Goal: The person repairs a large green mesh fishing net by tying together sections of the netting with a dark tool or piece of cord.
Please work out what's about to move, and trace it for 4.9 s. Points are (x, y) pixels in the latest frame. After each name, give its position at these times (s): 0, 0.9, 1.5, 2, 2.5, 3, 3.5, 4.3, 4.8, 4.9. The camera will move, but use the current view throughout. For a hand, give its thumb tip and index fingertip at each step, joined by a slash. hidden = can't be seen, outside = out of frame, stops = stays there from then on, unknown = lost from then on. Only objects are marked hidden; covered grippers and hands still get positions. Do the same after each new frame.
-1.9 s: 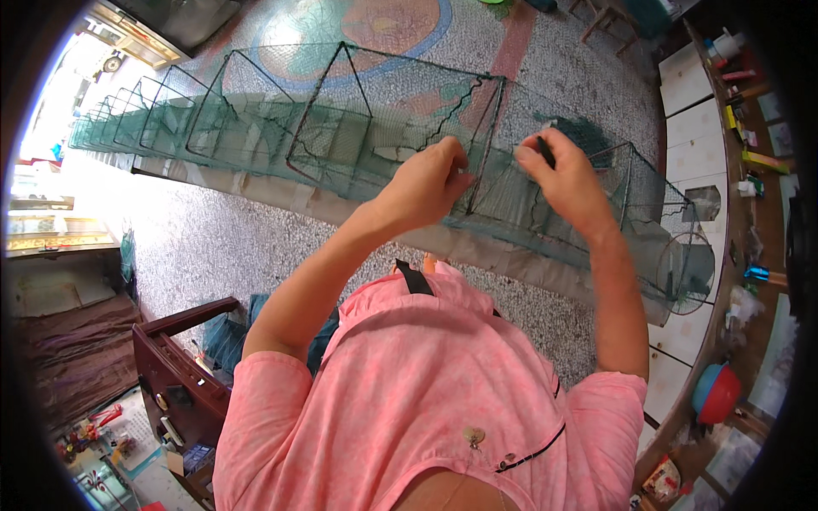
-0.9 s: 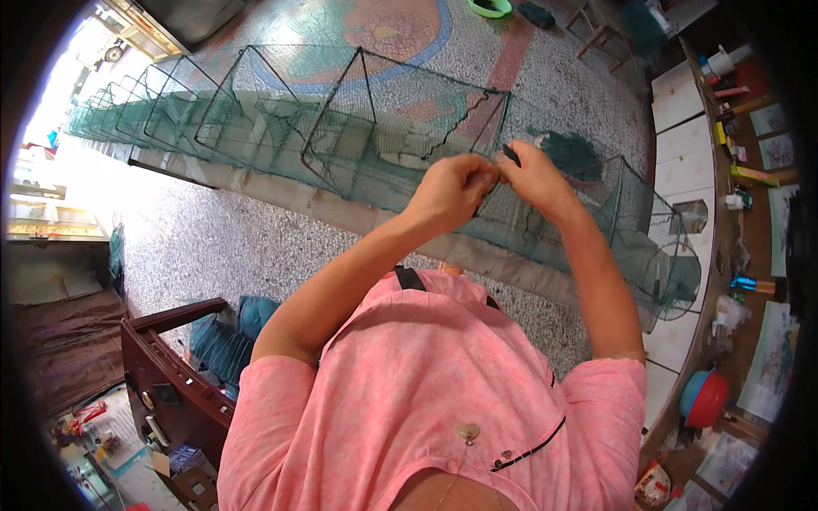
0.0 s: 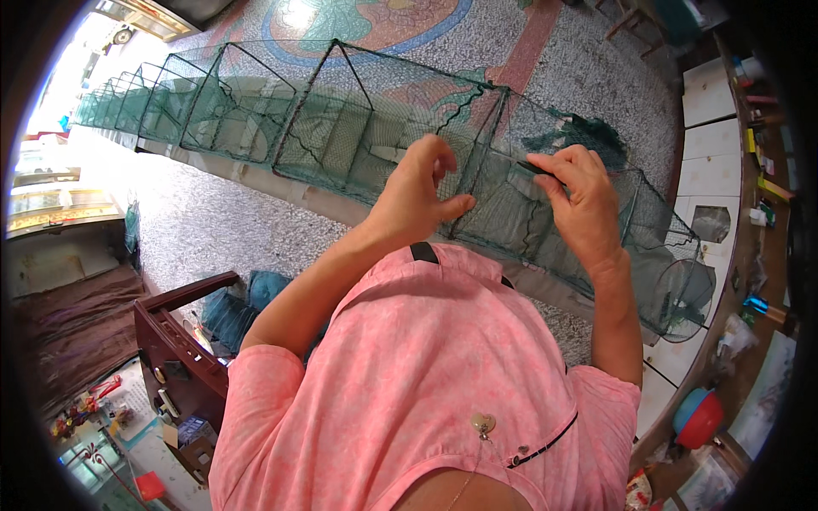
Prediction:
dark green netting needle wound with twine: (537, 171) (479, 155) (585, 200) (739, 313) (728, 397) (535, 179) (516, 170) (627, 266) (721, 409) (731, 415)
left hand: (467, 201)/(460, 148) (476, 203)/(475, 164) (452, 172)/(465, 156) (482, 198)/(477, 140) (474, 206)/(487, 193) (477, 203)/(472, 186) (479, 201)/(464, 167) (483, 198)/(458, 160) (484, 197)/(467, 159) (482, 196)/(468, 155)
right hand: (542, 180)/(537, 161) (462, 151)/(471, 150) (322, 165)/(329, 157) unknown

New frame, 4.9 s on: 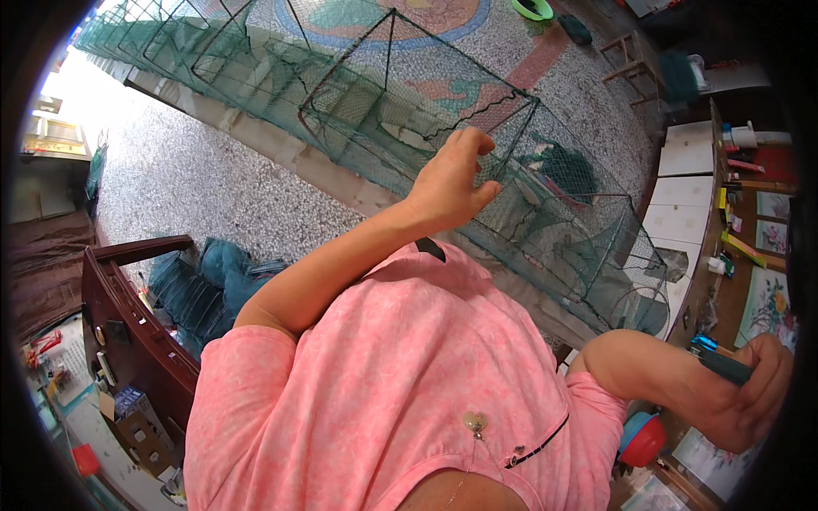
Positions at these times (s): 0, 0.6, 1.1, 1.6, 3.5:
dark green netting needle wound with twine: (726, 367) (676, 336) (566, 208) (533, 203) (658, 310)
left hand: (494, 188)/(490, 148) (487, 193)/(498, 182) (481, 201)/(482, 187) (480, 200)/(476, 174) (486, 200)/(499, 195)

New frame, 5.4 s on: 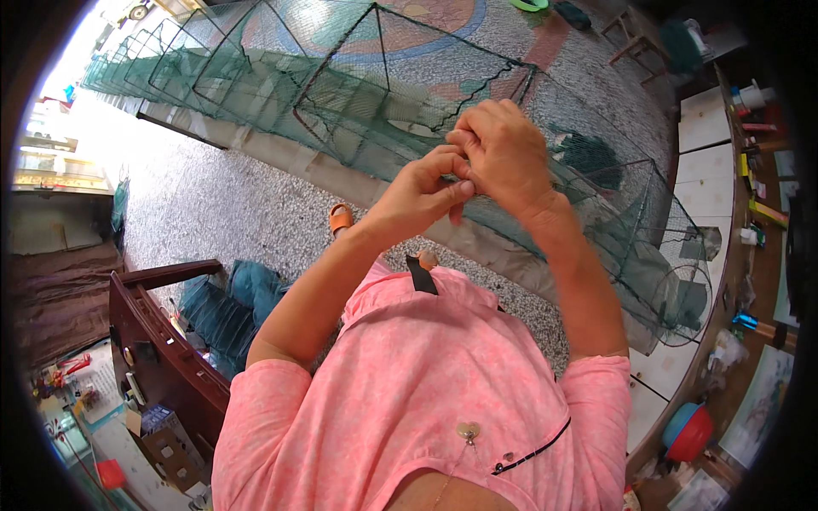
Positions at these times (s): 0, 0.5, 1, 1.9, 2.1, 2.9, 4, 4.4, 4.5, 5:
dark green netting needle wound with twine: hidden hidden (698, 277) (536, 179) (528, 170) hidden (680, 199) (548, 187) (538, 186) (524, 189)
left hand: (472, 188)/(472, 186) (472, 182)/(468, 147) (490, 176)/(509, 164) (457, 190)/(467, 189) (459, 190)/(466, 188) (456, 185)/(460, 165) (445, 204)/(462, 199) (439, 214)/(457, 208) (441, 210)/(458, 204) (457, 196)/(466, 192)
right hand: (457, 136)/(468, 135) outside/(478, 8) unknown

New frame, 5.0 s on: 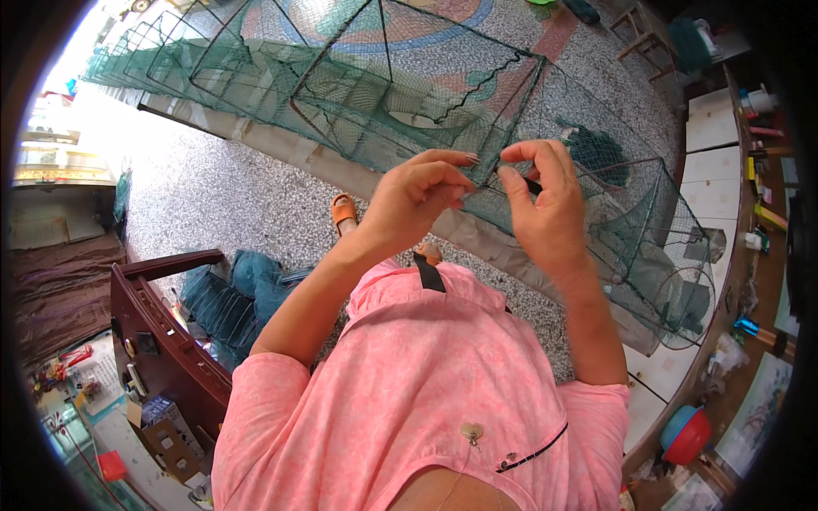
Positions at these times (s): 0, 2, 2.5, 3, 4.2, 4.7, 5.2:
dark green netting needle wound with twine: (530, 185) hidden hidden (539, 187) hidden hidden (742, 336)
left hand: (460, 191)/(470, 187) (472, 173)/(470, 139) (464, 217)/(488, 213) (443, 205)/(468, 196) (459, 199)/(468, 189) (480, 189)/(479, 140) (486, 220)/(506, 213)

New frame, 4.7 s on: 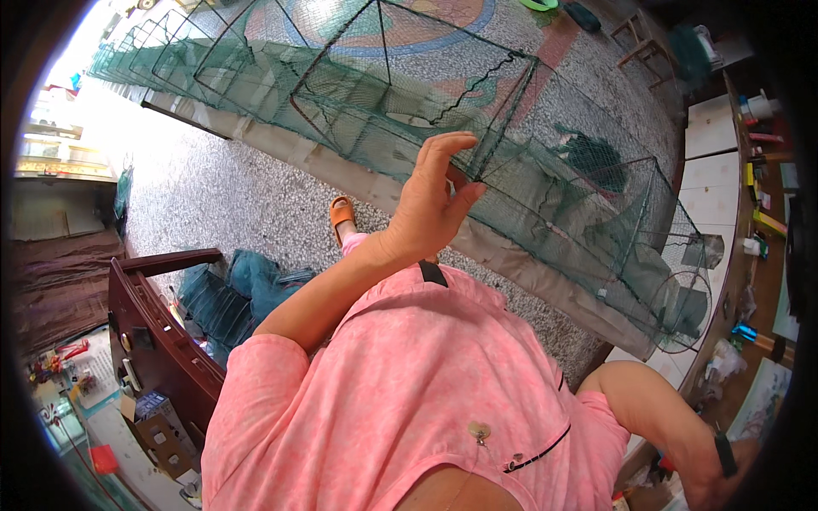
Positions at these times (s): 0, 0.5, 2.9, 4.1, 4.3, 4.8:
dark green netting needle wound with twine: hidden (736, 333) (753, 341) (487, 172) (489, 165) (492, 161)
left hand: (474, 188)/(473, 140) (478, 218)/(498, 212) (478, 179)/(486, 174) (462, 146)/(461, 143) (455, 133)/(450, 133) (465, 135)/(470, 134)

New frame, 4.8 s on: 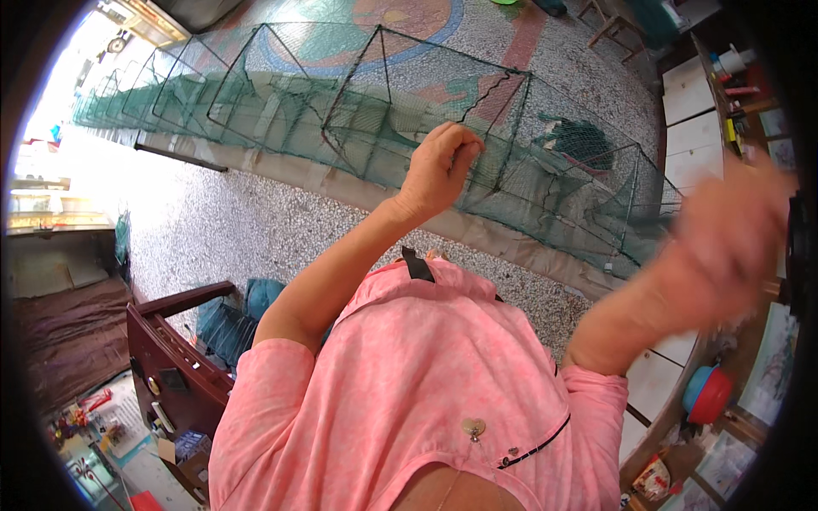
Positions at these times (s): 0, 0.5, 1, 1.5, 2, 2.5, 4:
dark green netting needle wound with twine: (501, 167) (504, 163) (507, 159) (500, 146) (481, 193) hidden hidden
left hand: (473, 147)/(477, 146) (517, 201)/(528, 184) (449, 194)/(457, 204) (459, 206)/(468, 212) (449, 205)/(461, 210) (454, 194)/(461, 195) (440, 203)/(451, 208)

